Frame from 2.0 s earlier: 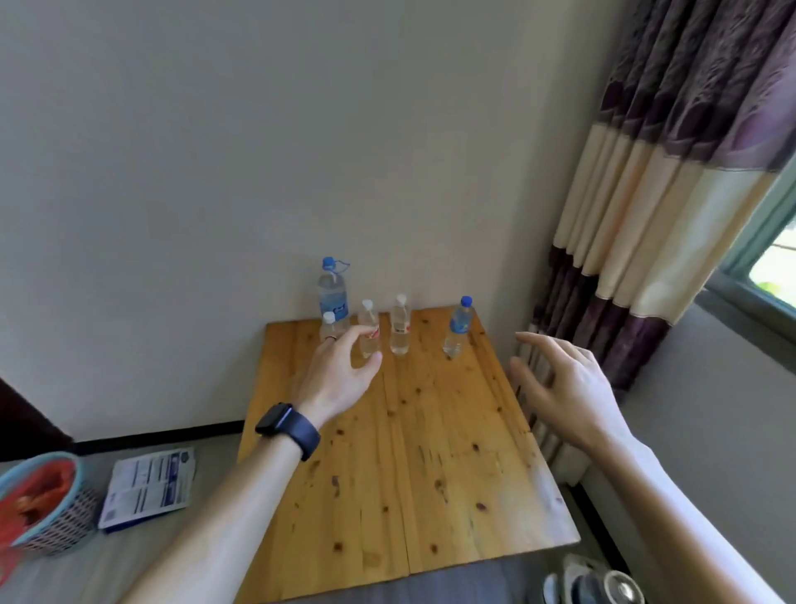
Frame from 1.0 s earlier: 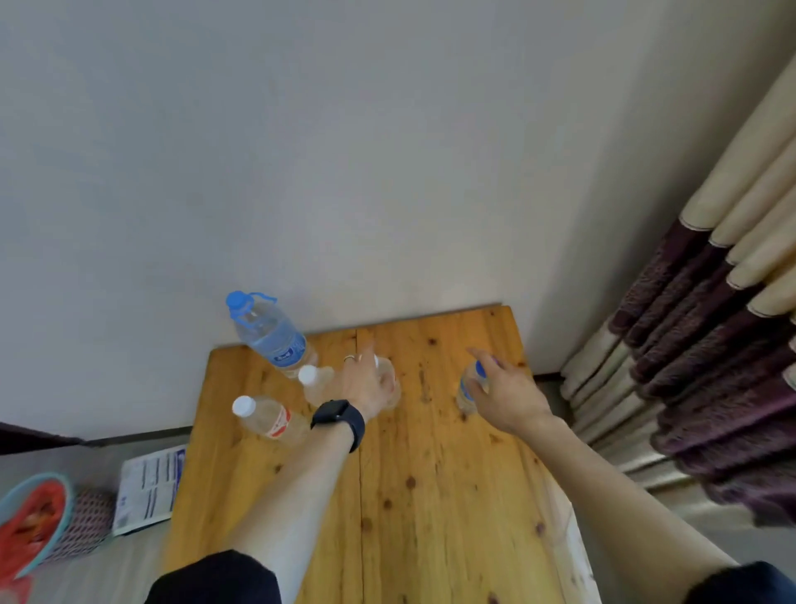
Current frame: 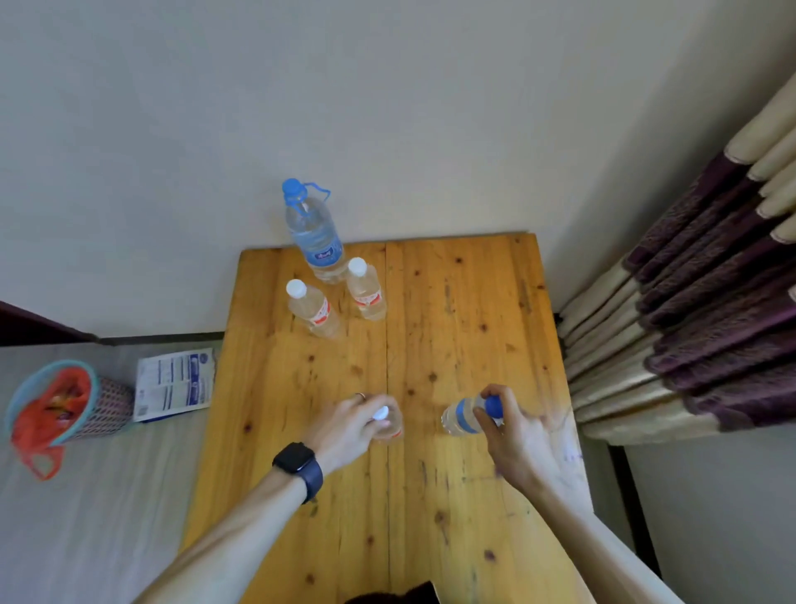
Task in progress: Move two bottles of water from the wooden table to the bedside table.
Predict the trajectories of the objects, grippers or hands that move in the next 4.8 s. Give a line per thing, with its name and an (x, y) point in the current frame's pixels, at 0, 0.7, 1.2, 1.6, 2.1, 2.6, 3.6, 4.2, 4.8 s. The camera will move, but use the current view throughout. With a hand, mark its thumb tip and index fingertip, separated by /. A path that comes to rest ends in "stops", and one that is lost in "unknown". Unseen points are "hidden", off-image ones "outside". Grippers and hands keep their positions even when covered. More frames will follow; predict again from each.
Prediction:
small white-capped water bottle with red label: (387, 420) (385, 440) (384, 436) (379, 433) (460, 483) outside hidden hidden hidden
small blue-capped water bottle with blue label: (470, 415) (457, 439) (458, 437) (468, 457) outside outside hidden hidden hidden
left hand: (384, 414)/(395, 404) (393, 454)/(380, 408) (406, 442)/(386, 419) (398, 441)/(379, 429) (493, 538)/(481, 489) outside unknown
right hand: (481, 408)/(485, 400) (447, 445)/(470, 420) (431, 448)/(460, 422) (443, 466)/(470, 442) outside outside unknown

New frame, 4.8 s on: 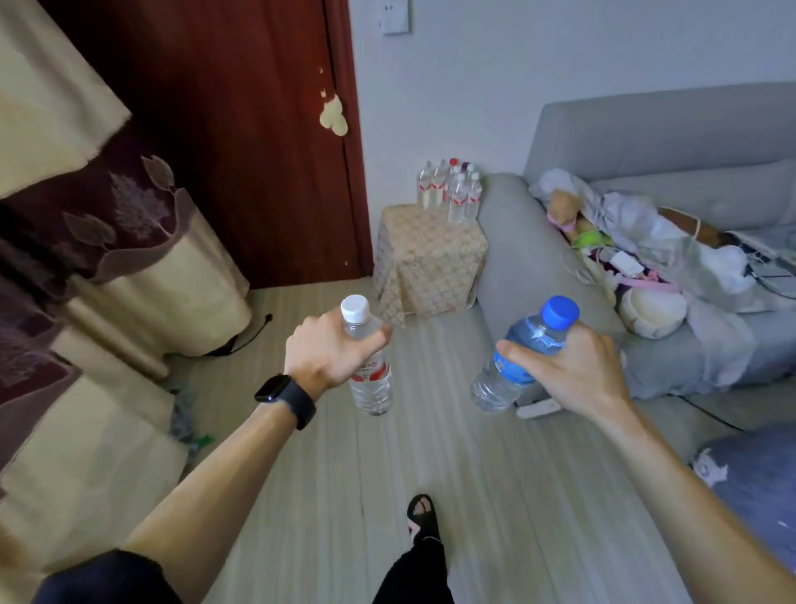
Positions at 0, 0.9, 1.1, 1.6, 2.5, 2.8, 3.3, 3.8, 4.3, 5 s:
small white-capped water bottle with red label: (366, 359) (420, 180) (415, 181) (410, 184) (411, 199) (412, 199) (425, 180) (427, 176) (427, 179) (428, 168)
small blue-capped water bottle with blue label: (522, 355) (487, 184) (473, 175) (446, 182) (440, 205) (441, 199) (439, 169) stops
left hand: (391, 323)/(357, 340) (429, 171)/(416, 181) (423, 174)/(411, 185) (420, 185)/(410, 192) (422, 207)/(407, 204) (419, 207)/(409, 204) (431, 187)/(421, 182) (432, 183)/(415, 177) (433, 186)/(425, 184) (432, 175)/(419, 172)
right hand: (499, 344)/(531, 349) (476, 182)/(489, 186) (463, 182)/(471, 175) (437, 184)/(448, 182) (435, 205)/(445, 205) (440, 199)/(446, 198) (438, 170)/(444, 167) (437, 169)/(444, 168) (438, 171)/(443, 170) (448, 153)/(450, 152)

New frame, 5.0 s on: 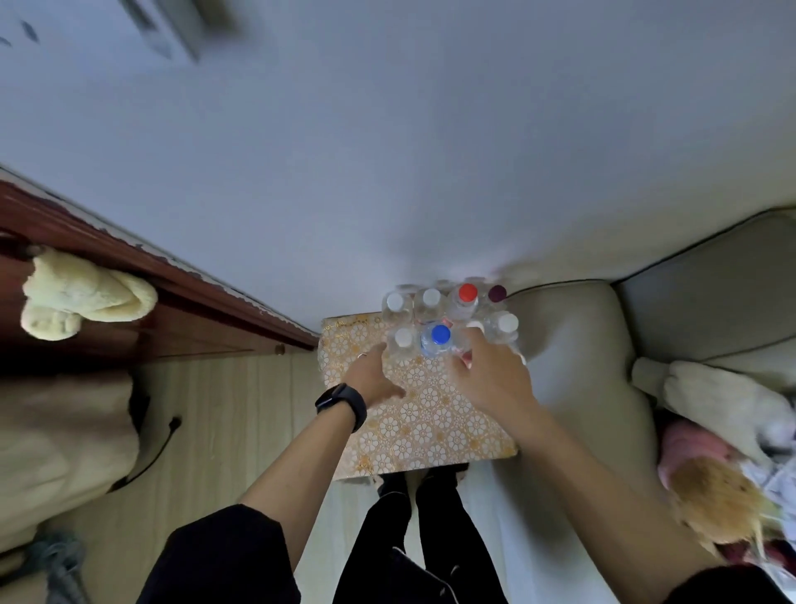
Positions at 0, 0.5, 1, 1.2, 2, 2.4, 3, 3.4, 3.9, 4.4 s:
left hand: (407, 393)/(384, 342) (356, 403)/(344, 354) outside outside unknown
right hand: (454, 355)/(462, 333) (453, 411)/(449, 387) (158, 575)/(145, 539) outside unknown

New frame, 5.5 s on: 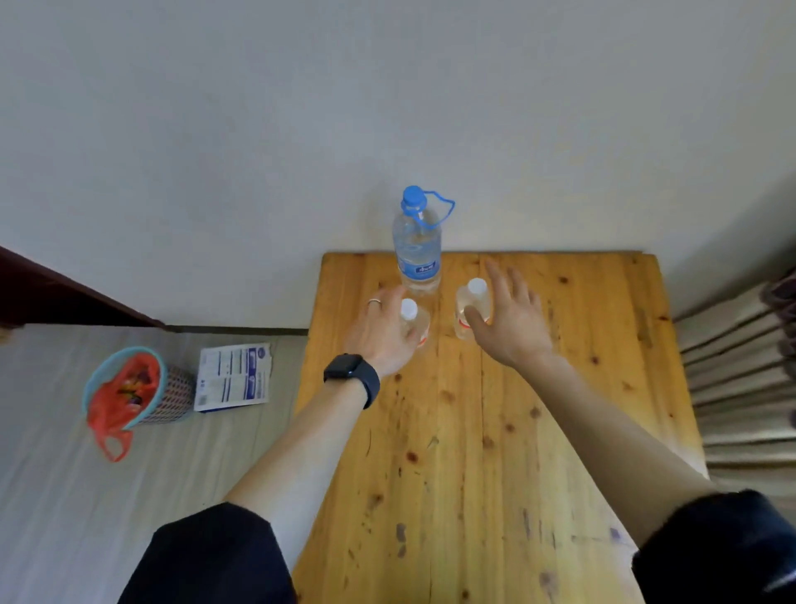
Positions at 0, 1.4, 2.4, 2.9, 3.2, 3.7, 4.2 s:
small white-capped water bottle with red label: (414, 323) (379, 500) (379, 503) (440, 516) outside hidden hidden
small white-capped water bottle with red label: (473, 309) (447, 532) (442, 533) outside outside hidden hidden
left hand: (419, 323)/(404, 283) (358, 523)/(372, 512) (392, 525)/(365, 504) (454, 576)/(419, 540) outside unknown
right hand: (470, 309)/(492, 265) (441, 565)/(450, 542) (406, 562)/(435, 522) outside unknown

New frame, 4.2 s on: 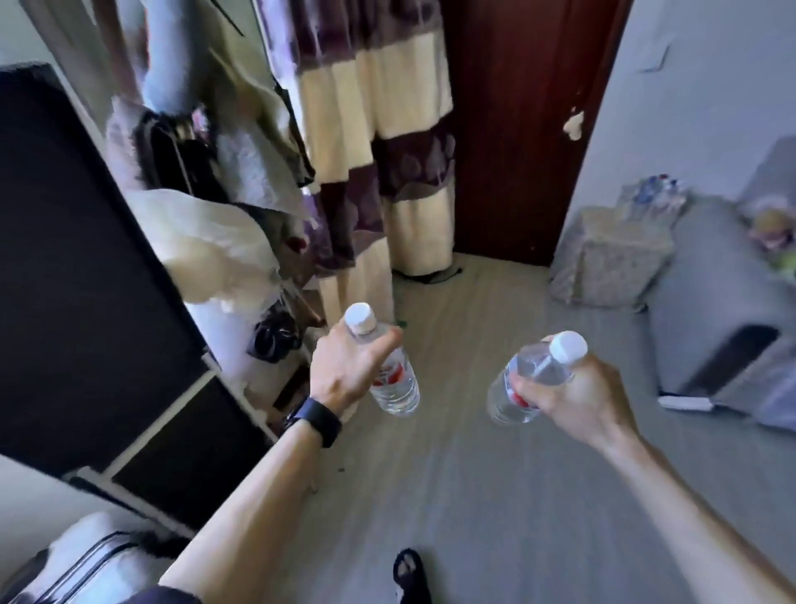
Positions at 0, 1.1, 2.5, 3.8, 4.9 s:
small white-capped water bottle with red label: (383, 361) (597, 169) (640, 160) (624, 201) (634, 192)
small white-capped water bottle with red label: (535, 379) (696, 171) (682, 157) (649, 204) (649, 189)
left hand: (396, 330)/(382, 340) (611, 153)/(604, 163) (647, 152)/(639, 159) (635, 200)/(615, 200) (638, 192)/(629, 189)
right hand: (508, 378)/(531, 362) (684, 161)/(694, 168) (678, 151)/(682, 160) (642, 198)/(652, 210) (646, 189)/(658, 192)

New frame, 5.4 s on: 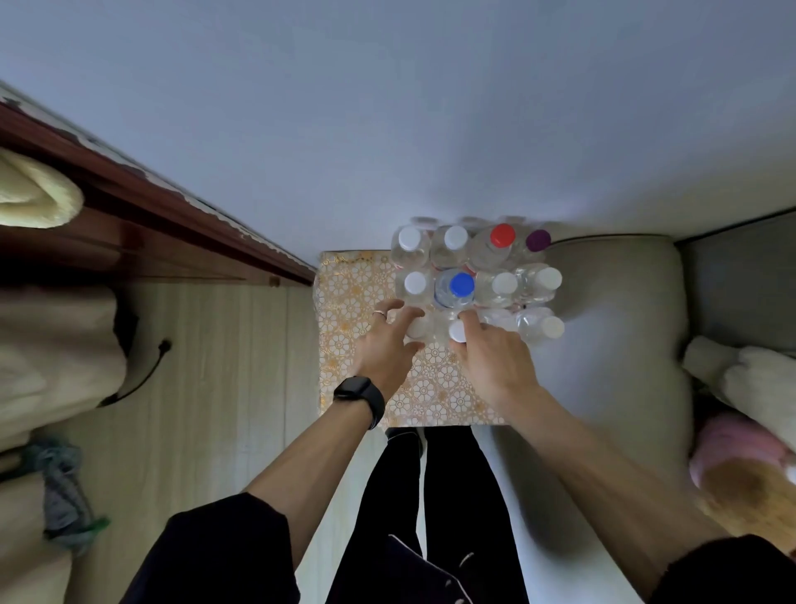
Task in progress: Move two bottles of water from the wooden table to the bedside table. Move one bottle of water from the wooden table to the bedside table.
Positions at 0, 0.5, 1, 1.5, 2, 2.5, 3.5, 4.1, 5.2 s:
left hand: (420, 343)/(418, 316) (412, 354)/(406, 303) (322, 364)/(294, 305) outside unknown
right hand: (457, 336)/(466, 316) (475, 350)/(483, 310) (489, 378)/(472, 336) outside unknown

